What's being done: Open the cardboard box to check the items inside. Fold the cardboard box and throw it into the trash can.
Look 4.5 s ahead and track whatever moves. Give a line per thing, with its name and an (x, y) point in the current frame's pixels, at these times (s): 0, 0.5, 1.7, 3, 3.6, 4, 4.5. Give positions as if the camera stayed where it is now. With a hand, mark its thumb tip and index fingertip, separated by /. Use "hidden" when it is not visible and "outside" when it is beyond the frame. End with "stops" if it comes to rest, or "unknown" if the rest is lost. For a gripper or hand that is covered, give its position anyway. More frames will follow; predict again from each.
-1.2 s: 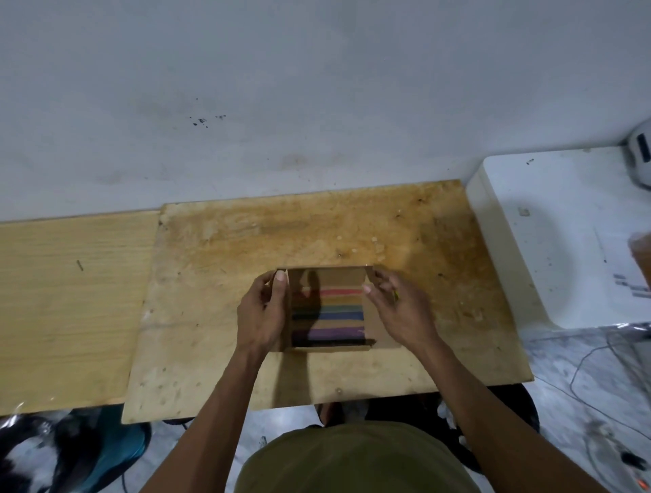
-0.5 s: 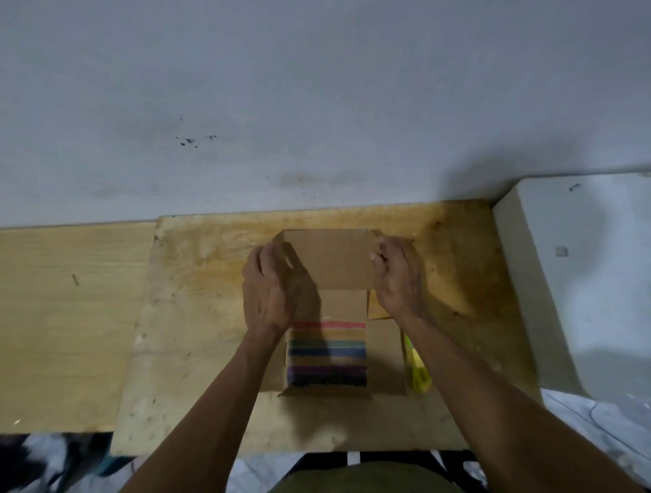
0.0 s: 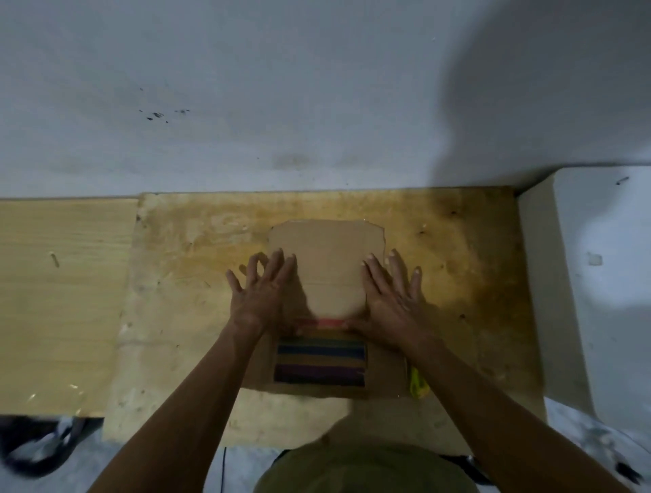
cardboard box with painted stripes inside: (323, 320) (319, 332) (320, 347) (317, 335) (314, 388) (314, 411) (316, 406)
left hand: (303, 329)/(289, 252) (313, 364)/(288, 288) (294, 412)/(274, 352) (256, 257)/(265, 260) (241, 325)/(256, 328) (239, 342)/(251, 351) (273, 391)/(258, 365)
right hand: (339, 322)/(367, 260) (336, 349)/(359, 293) (357, 389)/(373, 356) (379, 264)/(374, 259) (390, 327)/(383, 323) (374, 352)/(378, 353) (360, 396)/(362, 357)

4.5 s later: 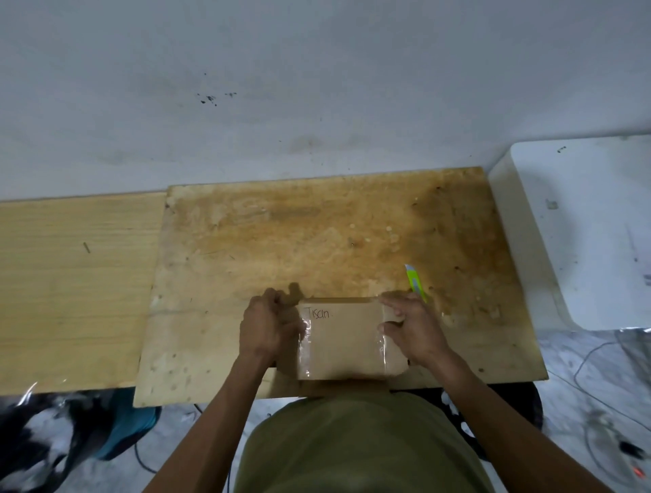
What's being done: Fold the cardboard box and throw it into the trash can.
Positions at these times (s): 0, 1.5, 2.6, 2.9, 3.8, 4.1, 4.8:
cardboard box with painted stripes inside: (342, 341) (344, 356) (339, 355) (339, 354) (383, 327) (468, 376) outside
left hand: (304, 328)/(288, 309) (303, 348)/(280, 338) (327, 341)/(306, 337) (333, 340)/(294, 332) (373, 301)/(349, 282) (471, 357)/(450, 317) outside
right hand: (379, 329)/(377, 297) (371, 352)/(416, 335) (359, 347)/(382, 330) (354, 343)/(382, 334) (402, 318)/(428, 302) (494, 374)/(522, 365) outside

